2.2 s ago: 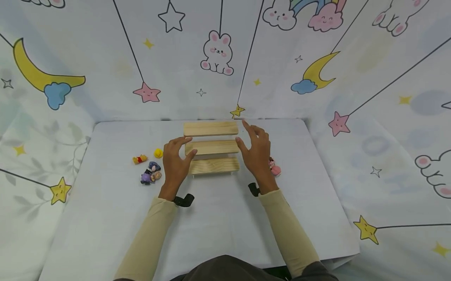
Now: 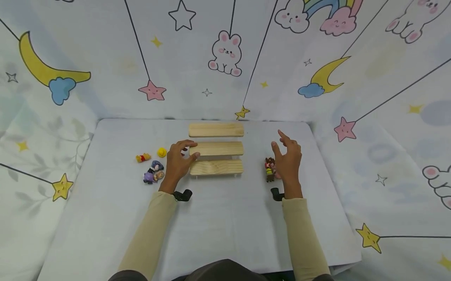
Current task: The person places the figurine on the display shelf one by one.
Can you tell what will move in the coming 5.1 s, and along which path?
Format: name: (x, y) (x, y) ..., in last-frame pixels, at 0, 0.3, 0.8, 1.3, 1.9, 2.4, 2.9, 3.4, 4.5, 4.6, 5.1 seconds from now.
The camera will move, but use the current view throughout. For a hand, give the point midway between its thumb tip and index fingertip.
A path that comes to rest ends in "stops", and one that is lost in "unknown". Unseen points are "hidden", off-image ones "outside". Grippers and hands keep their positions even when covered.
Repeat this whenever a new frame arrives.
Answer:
pink figurine with green and white hat: (280, 174) (280, 174) (280, 174) (280, 174) (280, 174) (279, 171) (280, 166) (280, 161) (267, 140) (266, 138) (257, 132)
right hand: (277, 137) (279, 143) (281, 154) (282, 167) (280, 172) (280, 171) (281, 166) (282, 159) (269, 137) (267, 136) (258, 129)

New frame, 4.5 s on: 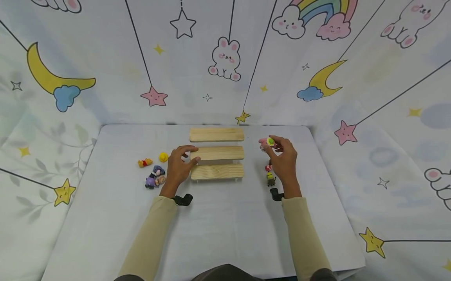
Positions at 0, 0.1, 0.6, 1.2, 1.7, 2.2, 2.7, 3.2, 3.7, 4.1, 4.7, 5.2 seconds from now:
pink figurine with green and white hat: (266, 143) (265, 141) (256, 135) (240, 128) (235, 129) (222, 127) (217, 130) stops
right hand: (268, 140) (267, 139) (257, 132) (241, 126) (236, 126) (223, 125) (217, 127) (216, 127) (217, 127) (227, 126) (250, 129) (268, 138)

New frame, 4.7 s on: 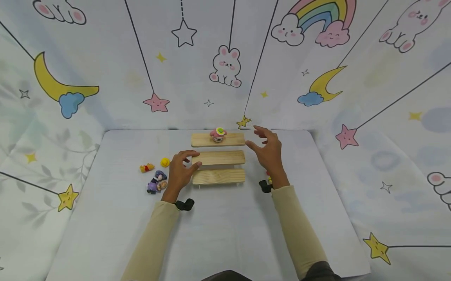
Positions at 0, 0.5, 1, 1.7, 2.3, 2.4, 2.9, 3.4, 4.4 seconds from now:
small brown animal figurine: (275, 167) (275, 167) (275, 167) (275, 167) (273, 166) (272, 166) (269, 164) (269, 163) (262, 149)
right hand: (251, 134) (269, 143) (279, 151) (282, 161) (276, 162) (275, 161) (273, 162) (269, 164) (264, 150)

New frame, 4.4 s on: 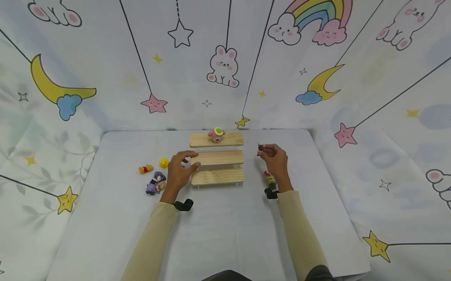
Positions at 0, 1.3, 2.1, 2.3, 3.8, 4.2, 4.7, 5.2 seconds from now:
small brown animal figurine: (261, 149) (241, 135) (235, 136) stops
right hand: (262, 150) (243, 134) (237, 134) (237, 134) (272, 152) (274, 163) (272, 166) (269, 168)

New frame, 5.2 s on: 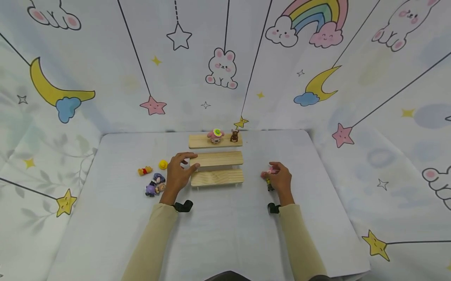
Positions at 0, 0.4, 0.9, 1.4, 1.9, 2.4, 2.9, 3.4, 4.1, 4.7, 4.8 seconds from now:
small pink piglet figurine: (271, 170) (268, 169) (268, 164) (261, 157) (246, 153) (236, 155) (227, 155) (220, 155) stops
right hand: (268, 168) (265, 169) (266, 166) (258, 157) (245, 153) (235, 153) (225, 155) (218, 155) stops

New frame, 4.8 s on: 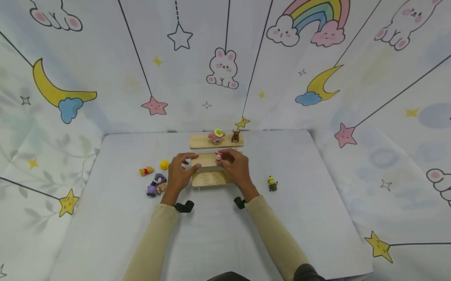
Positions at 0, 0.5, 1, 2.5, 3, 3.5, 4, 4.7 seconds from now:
yellow figurine in dark outfit: (272, 183) (272, 183) hidden (272, 183) (266, 182) (263, 184) (259, 183) (257, 176)
right hand: (218, 157) (231, 158) (249, 161) (275, 177) (268, 178) (267, 179) (260, 182) (257, 177)

